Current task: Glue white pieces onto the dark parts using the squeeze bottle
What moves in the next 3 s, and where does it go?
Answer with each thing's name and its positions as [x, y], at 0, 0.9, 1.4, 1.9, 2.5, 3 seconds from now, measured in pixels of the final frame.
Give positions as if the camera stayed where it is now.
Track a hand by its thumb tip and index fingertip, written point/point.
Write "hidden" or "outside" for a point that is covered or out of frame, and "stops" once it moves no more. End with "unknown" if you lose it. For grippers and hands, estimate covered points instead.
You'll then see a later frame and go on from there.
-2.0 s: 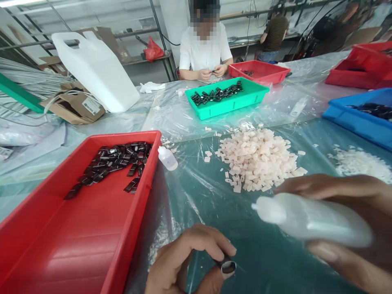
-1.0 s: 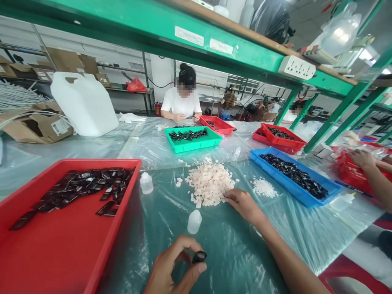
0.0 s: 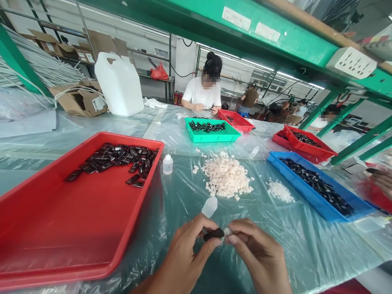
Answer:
dark plastic shell: [214, 234] [207, 241] [212, 241] [217, 240] stops
left hand: [217, 235]/[219, 239] [215, 239]/[214, 249] unknown
right hand: [229, 235]/[226, 231] [221, 245]/[213, 238] [270, 198]/[269, 194] [272, 192]/[272, 189] [234, 237]/[233, 237] [232, 241]/[229, 239]

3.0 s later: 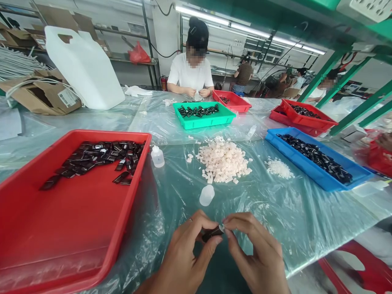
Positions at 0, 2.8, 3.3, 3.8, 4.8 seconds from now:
translucent squeeze bottle: [207, 195] [207, 195] [203, 186] [220, 175] [221, 194]
left hand: [216, 232]/[220, 236] [124, 182]/[125, 172] unknown
right hand: [230, 231]/[225, 231] [229, 205]/[225, 185] [208, 183]/[206, 177] [228, 171]/[223, 167] [227, 196]/[222, 181]

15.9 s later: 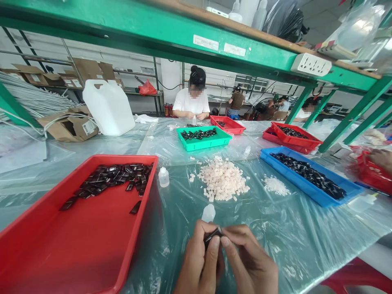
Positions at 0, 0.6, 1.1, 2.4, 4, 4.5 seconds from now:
dark plastic shell: [213, 237] [205, 236] [217, 237] [206, 214] [249, 196] hidden
left hand: [217, 234]/[221, 241] [225, 229]/[208, 242] [231, 239]/[222, 237] [212, 214]/[212, 213] unknown
right hand: [224, 239]/[218, 237] [247, 240]/[239, 241] unknown

